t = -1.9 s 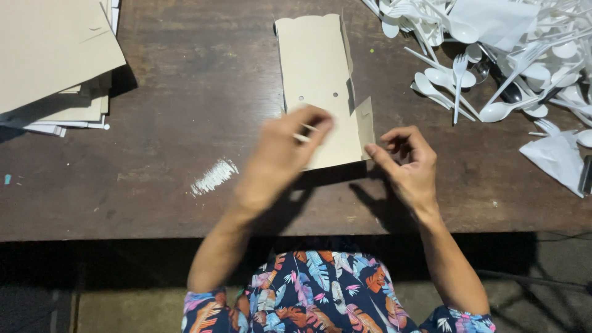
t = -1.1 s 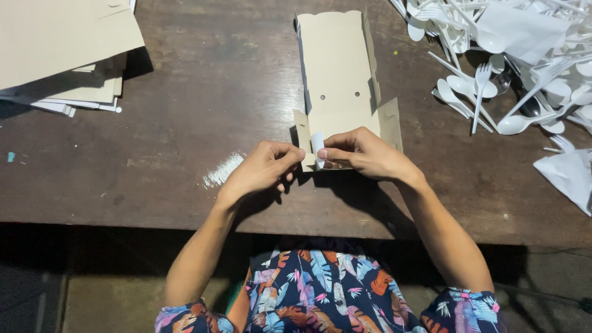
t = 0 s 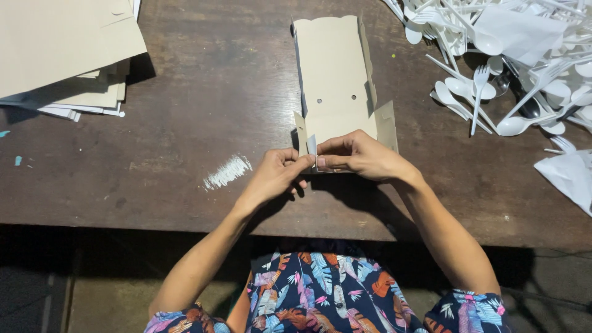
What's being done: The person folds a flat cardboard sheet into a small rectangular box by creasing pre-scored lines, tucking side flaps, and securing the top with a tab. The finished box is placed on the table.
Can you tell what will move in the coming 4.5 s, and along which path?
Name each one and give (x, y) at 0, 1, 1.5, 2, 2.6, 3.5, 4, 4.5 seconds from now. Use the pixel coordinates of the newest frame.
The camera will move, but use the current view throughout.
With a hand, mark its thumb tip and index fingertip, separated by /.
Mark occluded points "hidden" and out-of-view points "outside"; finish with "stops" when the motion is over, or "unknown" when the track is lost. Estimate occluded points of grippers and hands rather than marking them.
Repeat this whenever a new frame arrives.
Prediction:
white and beige folding cardboard box: (338, 97) (337, 98) (357, 106) (357, 108) (368, 97) (379, 103) (379, 91) (368, 107)
left hand: (316, 158)/(309, 171) (321, 164)/(306, 155) (323, 161)/(305, 134) (330, 74)/(317, 76) (341, 82)/(332, 64) (408, 113)/(397, 109) (405, 112)/(401, 106) (391, 129)/(374, 132)
right hand: (312, 163)/(305, 155) (315, 160)/(321, 168) (362, 133)/(361, 127) (389, 89)/(398, 93) (405, 88)/(411, 71) (402, 100)/(410, 79) (407, 98)/(416, 89) (405, 118)/(403, 119)

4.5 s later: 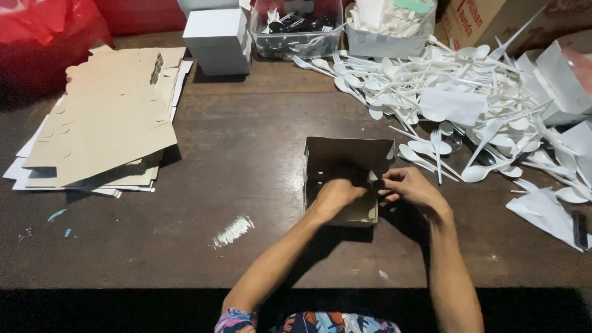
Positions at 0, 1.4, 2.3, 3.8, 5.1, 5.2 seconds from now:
white and beige folding cardboard box: (344, 179) (344, 199) (349, 192) (338, 180) (342, 166) (344, 167)
left hand: (364, 195)/(353, 198) (336, 211)/(343, 207) (365, 192)/(358, 194) (316, 162)/(314, 151) (306, 188)/(304, 188) (303, 191)/(303, 194)
right hand: (375, 185)/(375, 186) (382, 183)/(382, 190) (382, 175)/(380, 173) (350, 194)/(345, 166) (313, 183)/(310, 181) (316, 181)/(313, 179)

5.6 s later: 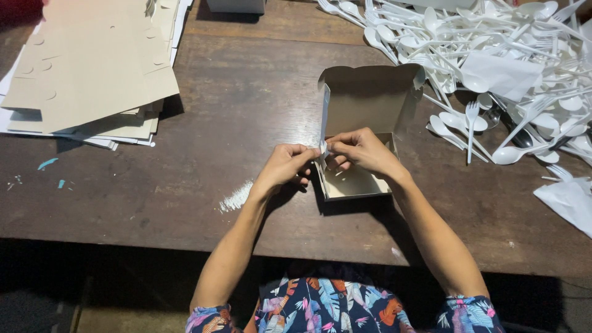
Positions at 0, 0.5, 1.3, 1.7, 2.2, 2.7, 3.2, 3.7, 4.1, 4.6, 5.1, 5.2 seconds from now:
white and beige folding cardboard box: (363, 134) (361, 133) (365, 139) (363, 145) (361, 148) (362, 150) (361, 146) (360, 146) (358, 148) (357, 146) (361, 129) (363, 131)
left hand: (320, 154)/(317, 163) (323, 151)/(315, 163) (332, 154)/(325, 135) (327, 151)/(326, 132) (348, 160)/(311, 152) (433, 132)/(425, 124) (415, 138)/(416, 131) (408, 140)/(416, 133) (412, 141)/(416, 135) (403, 140)/(405, 134) (406, 145)/(407, 137) (405, 145)/(409, 138)
right hand: (328, 147)/(323, 146) (326, 153)/(321, 148) (328, 146)/(330, 152) (320, 154)/(327, 156) (434, 152)/(473, 135) (416, 133)/(425, 121) (420, 133)/(437, 107) (416, 132)/(432, 117) (412, 135)/(425, 125) (414, 140)/(420, 130) (405, 144)/(421, 136) (405, 145)/(425, 130)

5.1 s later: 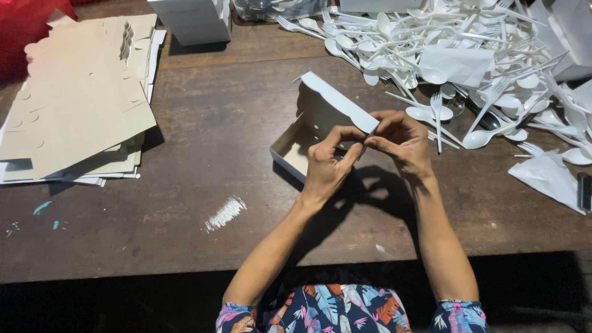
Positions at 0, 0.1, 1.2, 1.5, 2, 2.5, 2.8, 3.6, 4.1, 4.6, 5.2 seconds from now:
white and beige folding cardboard box: (322, 134) (323, 136) (351, 145) (345, 146) (342, 144) (346, 146) (350, 144) (354, 143) (359, 149) (360, 147) (364, 147)
left hand: (363, 142)/(361, 136) (362, 143)/(363, 136) (325, 127)/(310, 114) (321, 129)/(309, 119) (320, 134)/(315, 128) (312, 130)/(312, 124) (319, 131)/(319, 128) (318, 135)/(320, 128) (320, 134)/(319, 128) (324, 138)/(323, 124) (327, 139)/(324, 124)
right hand: (367, 142)/(379, 133) (365, 143)/(381, 126) (319, 156)/(330, 147) (318, 133)/(327, 134) (328, 125)/(327, 121) (329, 137)/(327, 132) (328, 138)/(325, 132) (326, 138)/(328, 131) (330, 140)/(330, 134) (333, 134)/(333, 130) (334, 132)/(338, 129)

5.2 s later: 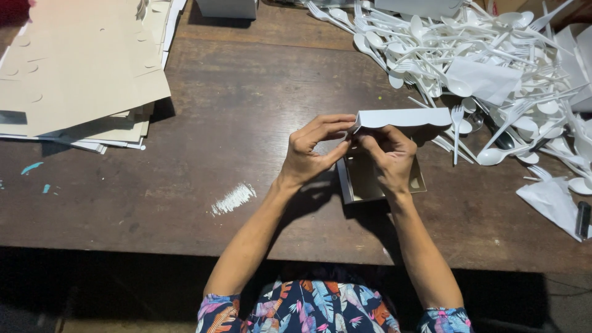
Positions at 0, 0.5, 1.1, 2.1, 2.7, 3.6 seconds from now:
white and beige folding cardboard box: (389, 153) (391, 150) (389, 146) (380, 142) (368, 144) (359, 150)
left hand: (353, 140)/(354, 124) (355, 143)/(358, 123) (354, 136)/(357, 129) (345, 130)/(343, 116) (330, 128)/(329, 102) (323, 173)/(339, 158)
right hand: (358, 133)/(362, 130) (359, 132)/(366, 128) (360, 135)/(364, 130) (369, 150)/(367, 130) (402, 125)/(402, 122) (402, 182)/(409, 132)

